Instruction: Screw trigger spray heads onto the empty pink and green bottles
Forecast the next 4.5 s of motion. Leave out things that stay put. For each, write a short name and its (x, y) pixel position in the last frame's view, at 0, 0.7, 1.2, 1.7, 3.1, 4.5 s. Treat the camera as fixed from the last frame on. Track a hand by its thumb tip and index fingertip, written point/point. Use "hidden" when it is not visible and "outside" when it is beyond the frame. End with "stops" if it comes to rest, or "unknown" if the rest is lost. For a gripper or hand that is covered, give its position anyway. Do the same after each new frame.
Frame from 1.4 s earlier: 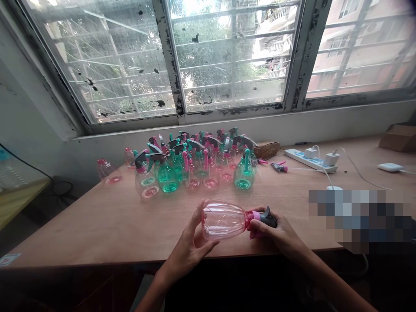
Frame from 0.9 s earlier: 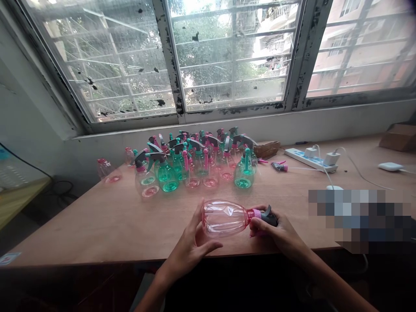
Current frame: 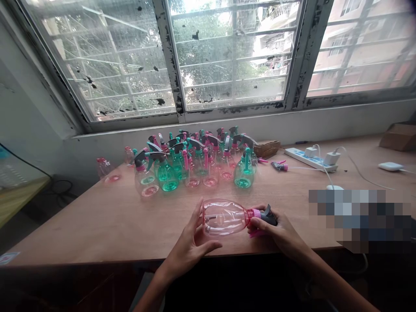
right hand: (251, 219)/(250, 216) (251, 216)/(246, 226) (252, 218)/(252, 222) (251, 220)/(250, 221) stops

